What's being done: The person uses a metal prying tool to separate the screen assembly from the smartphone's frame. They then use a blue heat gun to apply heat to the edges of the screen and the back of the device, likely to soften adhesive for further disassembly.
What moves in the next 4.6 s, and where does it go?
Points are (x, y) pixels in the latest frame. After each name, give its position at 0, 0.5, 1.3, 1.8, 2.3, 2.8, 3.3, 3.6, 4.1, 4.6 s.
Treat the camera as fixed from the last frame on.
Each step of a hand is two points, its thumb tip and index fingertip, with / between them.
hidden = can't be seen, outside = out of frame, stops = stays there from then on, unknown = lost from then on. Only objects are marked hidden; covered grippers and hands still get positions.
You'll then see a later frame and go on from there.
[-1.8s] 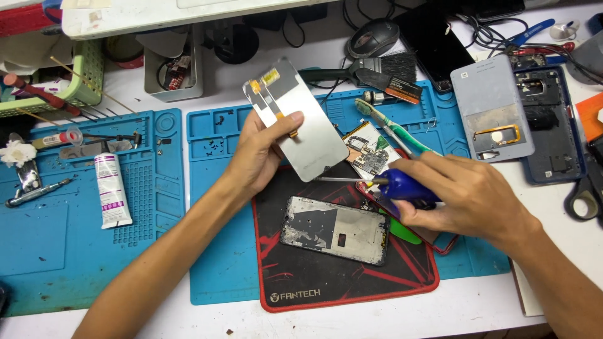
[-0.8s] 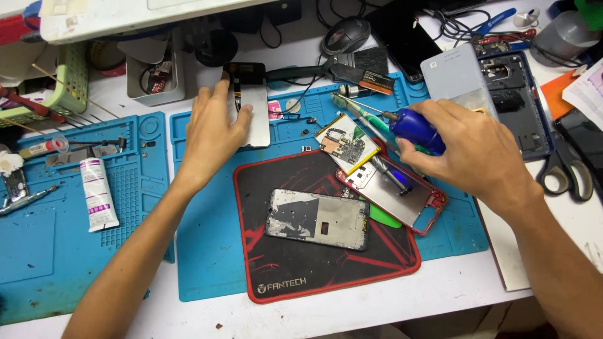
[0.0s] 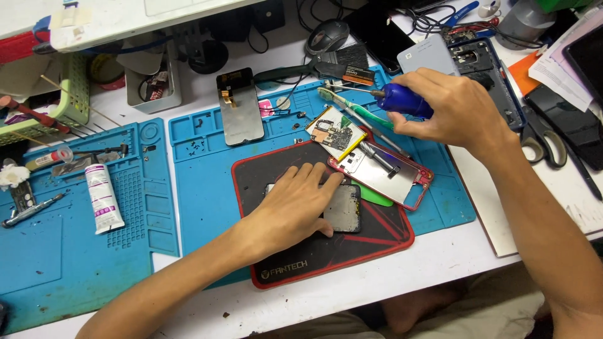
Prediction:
black and grey phone midframe: (318, 208) (305, 172) (292, 154) (284, 154) stops
blue electric tool with thin metal tip: (403, 100) (442, 67) (395, 115) (384, 130) (393, 119) (390, 122) (388, 124) stops
left hand: (329, 229)/(337, 178) (325, 165)/(334, 139) (270, 109)/(321, 121) (264, 103)/(316, 104) (259, 107)/(310, 107) (263, 111)/(307, 119) (266, 114)/(308, 121) (264, 113)/(308, 127) (262, 110)/(309, 112) (266, 113)/(309, 114)
right hand: (390, 120)/(395, 82) (427, 85)/(438, 47) (387, 135)/(382, 99) (380, 145)/(374, 112) (385, 136)/(381, 106) (383, 137)/(382, 108) (381, 141)/(381, 110) (380, 146)/(381, 113) (381, 149)/(381, 113) (384, 144)/(384, 112)

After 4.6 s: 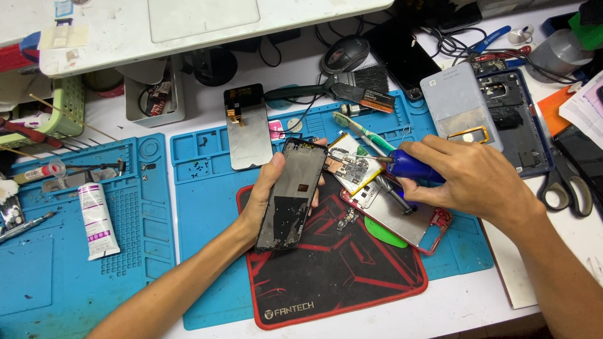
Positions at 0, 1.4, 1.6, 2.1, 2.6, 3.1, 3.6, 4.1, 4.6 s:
left hand: (279, 154)/(324, 147) (272, 147)/(322, 139) (271, 147)/(322, 140) (271, 146)/(322, 140) (270, 146)/(323, 144) (269, 143)/(320, 150) (267, 141)/(318, 143) (268, 143)/(314, 131) (269, 141)/(317, 146)
right hand: (402, 185)/(404, 150) (403, 182)/(404, 150) (402, 185)/(403, 149) (399, 192)/(399, 152) (399, 182)/(401, 148) (395, 193)/(395, 157) (400, 186)/(401, 153) (396, 182)/(398, 151) (395, 186)/(396, 149)

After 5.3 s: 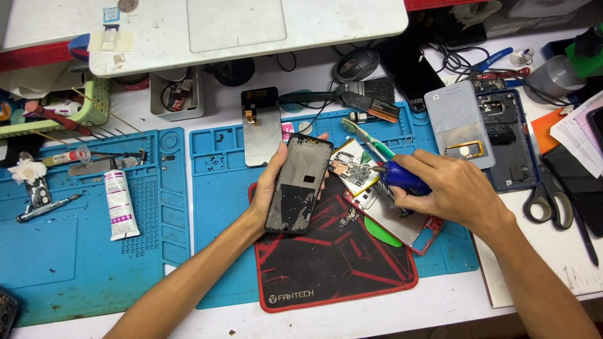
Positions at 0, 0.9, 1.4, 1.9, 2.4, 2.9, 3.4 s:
blue electric tool with thin metal tip: (403, 178) (401, 181) (398, 186) (397, 188) (397, 188) (399, 186) (394, 191)
right hand: (393, 192)/(397, 162) (391, 199)/(394, 166) (389, 203)/(389, 169) (389, 205)/(389, 171) (389, 203)/(389, 170) (390, 202)/(390, 169) (386, 208)/(386, 172)

